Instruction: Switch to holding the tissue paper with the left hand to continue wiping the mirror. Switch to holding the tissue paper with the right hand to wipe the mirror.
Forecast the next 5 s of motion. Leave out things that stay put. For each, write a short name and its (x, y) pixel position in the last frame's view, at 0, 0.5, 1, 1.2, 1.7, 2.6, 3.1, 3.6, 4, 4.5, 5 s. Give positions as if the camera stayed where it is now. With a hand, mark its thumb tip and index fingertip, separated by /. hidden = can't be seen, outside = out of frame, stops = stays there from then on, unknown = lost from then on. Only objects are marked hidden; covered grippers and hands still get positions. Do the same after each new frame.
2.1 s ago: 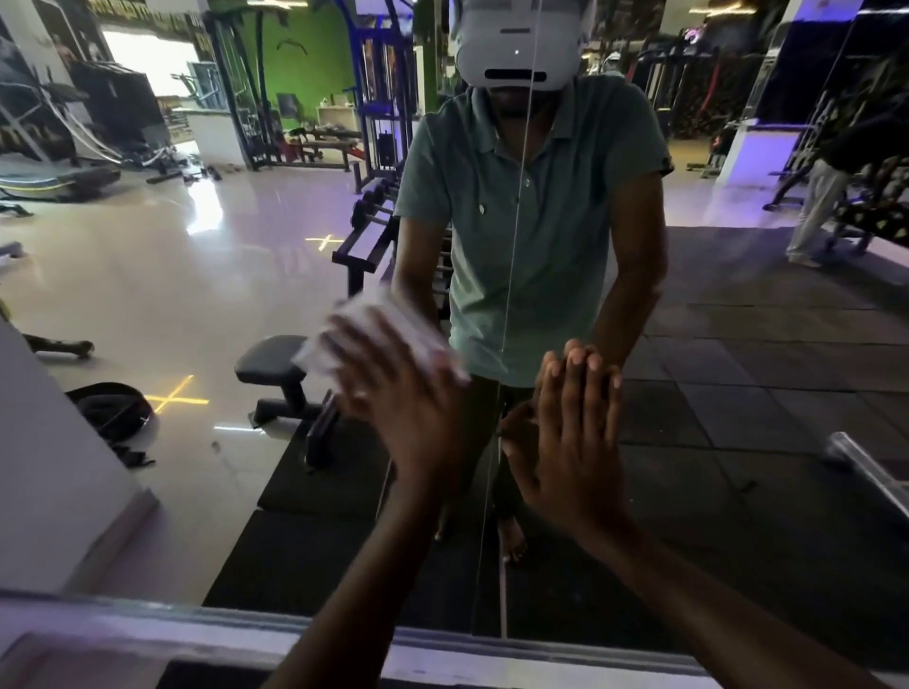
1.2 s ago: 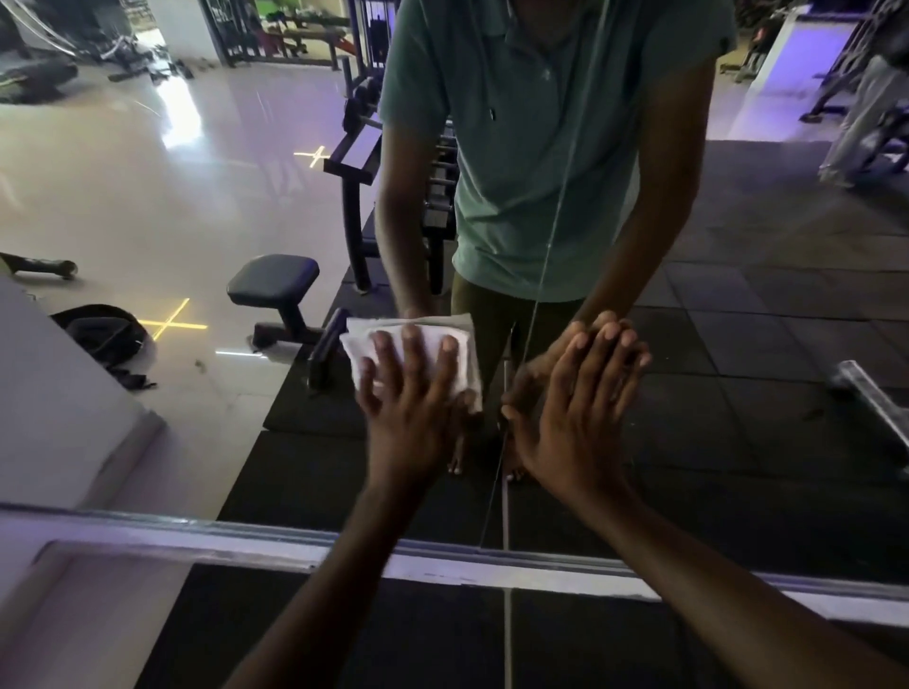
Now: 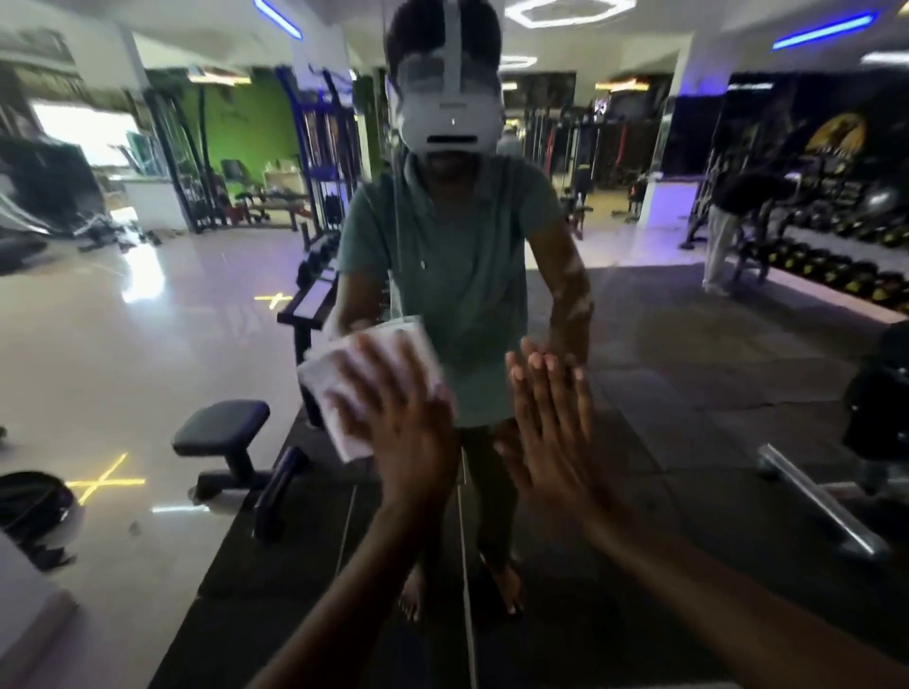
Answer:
white folded tissue paper: (375, 386) outside outside outside outside outside outside outside outside outside (527, 24)
left hand: (438, 382)/(394, 329) (534, 41)/outside outside outside outside outside outside outside outside outside outside
right hand: (501, 425)/(522, 361) (604, 169)/(692, 33) outside outside outside outside outside outside outside outside (458, 77)/outside

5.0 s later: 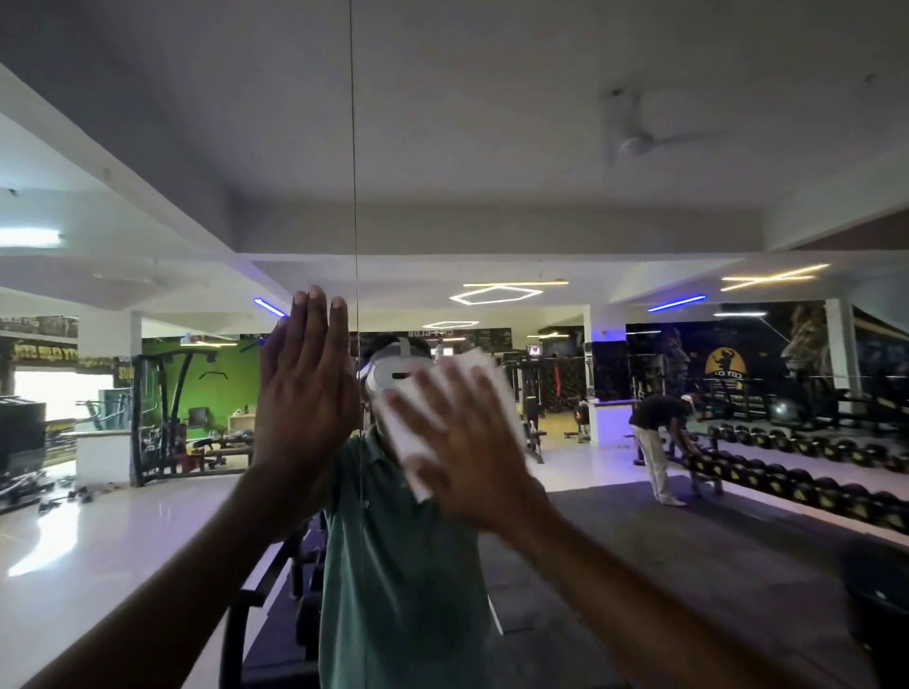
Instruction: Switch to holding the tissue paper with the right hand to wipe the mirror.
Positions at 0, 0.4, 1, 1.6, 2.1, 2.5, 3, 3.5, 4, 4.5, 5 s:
white folded tissue paper: (452, 419) (469, 430) (493, 495) (525, 496) (427, 494) (417, 416) (451, 488) (519, 550) (583, 561) (579, 584) (538, 595)
left hand: (343, 358)/(329, 301) (357, 397)/(344, 338) (379, 433)/(371, 373) (372, 465)/(369, 411) (326, 464)/(316, 406) (323, 465)/(313, 405) (348, 507)/(332, 445) (360, 518)/(334, 461) (376, 599)/(344, 537) (376, 605)/(347, 544) (369, 609)/(345, 546)
right hand: (410, 448)/(398, 380) (409, 446)/(430, 378) (442, 527)/(453, 450) (476, 516)/(487, 443) (378, 519)/(381, 445) (372, 428)/(388, 362) (395, 497)/(419, 428) (461, 558)/(501, 493) (529, 561)/(575, 504) (534, 577)/(574, 524) (488, 599)/(527, 539)

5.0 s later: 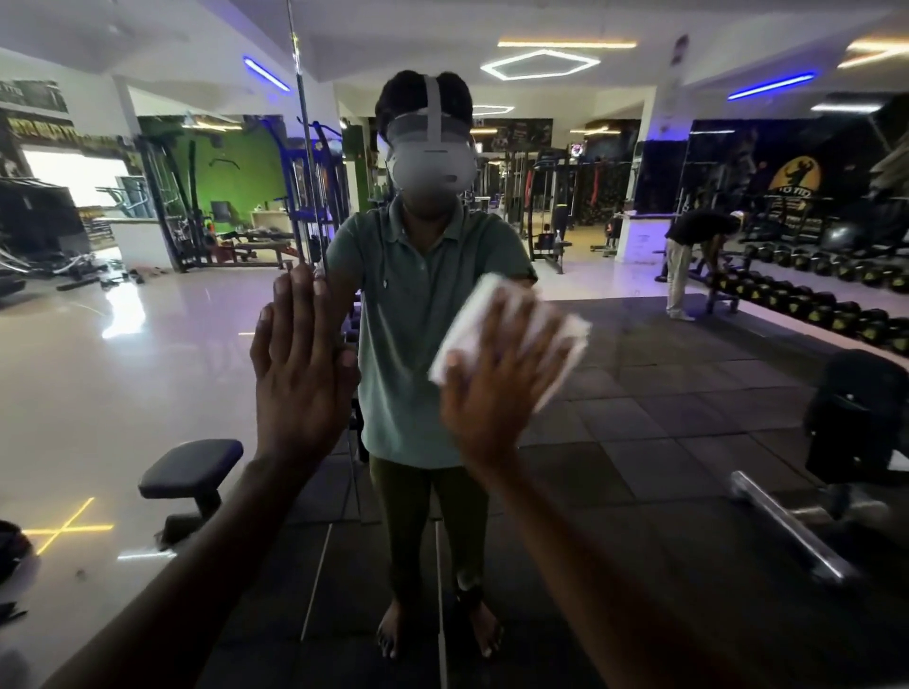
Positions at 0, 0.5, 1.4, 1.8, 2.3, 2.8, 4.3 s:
white folded tissue paper: (510, 344) (512, 327) (535, 357) (535, 339) (513, 352) (555, 368) (571, 421)
left hand: (340, 341)/(308, 281) (338, 344)/(310, 284) (339, 347)/(309, 286) (338, 346)/(308, 285) (340, 348)/(308, 286) (332, 437)/(317, 380) (348, 439)/(316, 391)
right hand: (460, 345)/(507, 293) (459, 320)/(518, 271) (484, 345)/(551, 309) (489, 345)/(540, 291) (469, 342)/(534, 304) (535, 351)/(593, 338) (539, 432)/(564, 383)

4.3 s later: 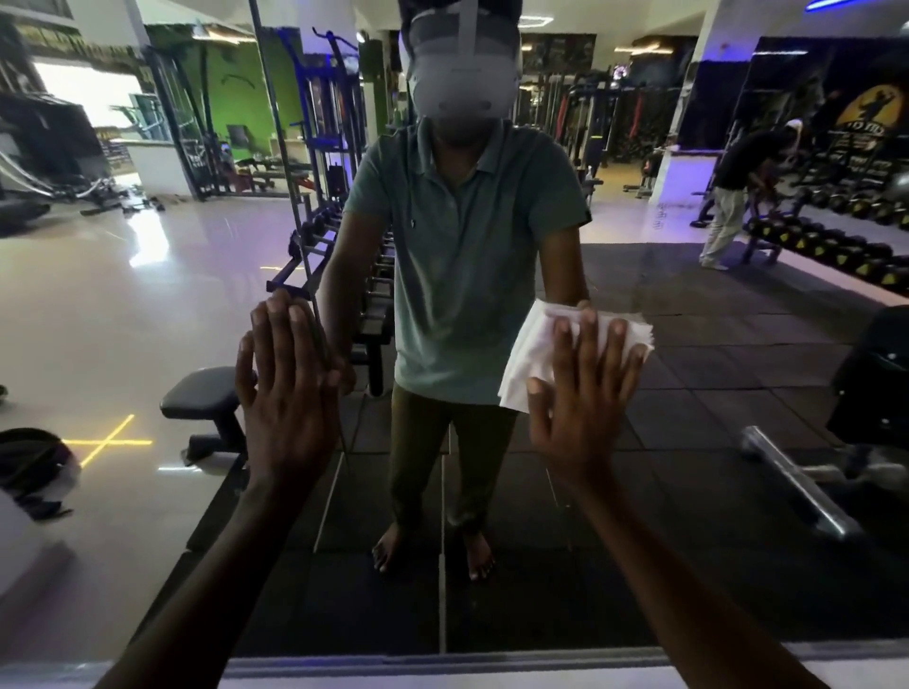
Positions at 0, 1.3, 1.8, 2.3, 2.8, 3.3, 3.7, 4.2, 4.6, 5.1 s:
white folded tissue paper: (574, 359) (442, 398) (516, 429) (483, 372) (461, 328) (418, 248) outside outside outside outside
left hand: (324, 365)/(284, 309) (317, 409)/(291, 353) (325, 451)/(304, 398) (328, 456)/(309, 392) (286, 340)/(242, 274) (223, 342)/(231, 275) (155, 210)/(85, 116) (166, 228)/(116, 145) outside (46, 8)/outside
right hand: (537, 370)/(571, 316) (378, 407)/(423, 354) (449, 424)/(519, 390) (418, 371)/(464, 318) (394, 328)/(455, 271) (367, 262)/(381, 174) (123, 16)/outside outside outside outside

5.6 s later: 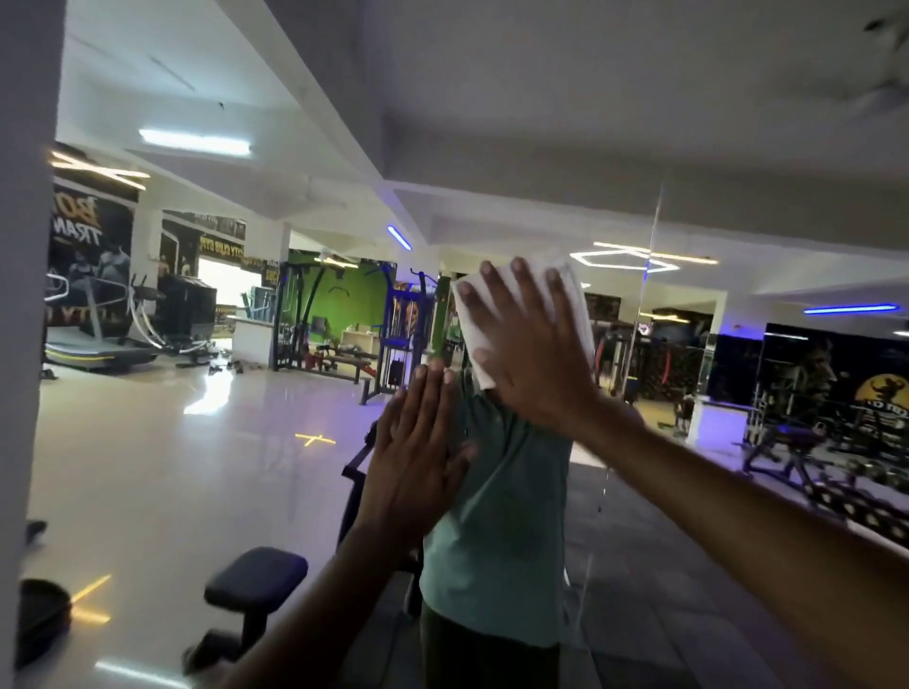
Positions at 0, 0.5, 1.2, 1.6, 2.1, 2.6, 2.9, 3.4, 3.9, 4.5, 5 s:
white folded tissue paper: (523, 324) (475, 325) (599, 391) (521, 424) (444, 438) (423, 479) (555, 531) (542, 574) (446, 612) (434, 579) (423, 687)
left hand: (468, 438)/(440, 375) (432, 482)/(411, 422) (433, 482)/(410, 425) (432, 482)/(408, 424) (413, 555)/(391, 497) (413, 582)/(382, 525) (412, 581)/(380, 530) (383, 654)/(361, 592) (349, 679)/(329, 619) (342, 672)/(324, 625) (337, 682)/(322, 625)
right hand: (478, 346)/(469, 282) (438, 361)/(423, 298) (551, 395)/(568, 339) (484, 447)/(481, 389) (406, 473)/(394, 416) (392, 513)/(370, 462) (504, 518)/(537, 471) (494, 574)/(511, 521) (402, 628)/(404, 568) (392, 599)/(399, 529) outside/(378, 655)

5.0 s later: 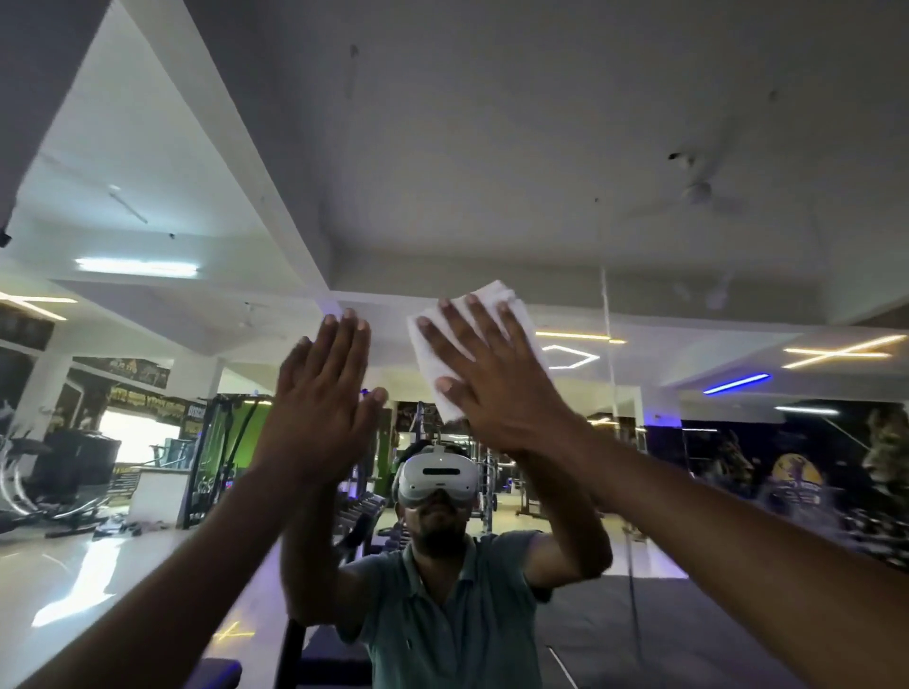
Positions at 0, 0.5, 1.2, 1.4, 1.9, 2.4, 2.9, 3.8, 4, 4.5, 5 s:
white folded tissue paper: (476, 349) (630, 346) (774, 308) (681, 333) (704, 357) (691, 337) (723, 342) (680, 321) (777, 278) (784, 288) (770, 307)
left hand: (377, 388)/(358, 328) (544, 347)/(524, 294) (545, 355)/(525, 302) (578, 348)/(552, 290) (598, 352)/(578, 298) stops
right hand: (439, 375)/(427, 314) (596, 359)/(593, 303) (750, 301)/(763, 263) (639, 335)/(655, 287) (658, 381)/(670, 312) (655, 361)/(661, 294) (689, 351)/(704, 296) (647, 353)/(647, 285) (747, 272)/(774, 244) (758, 285)/(780, 258) (750, 308)/(761, 276)

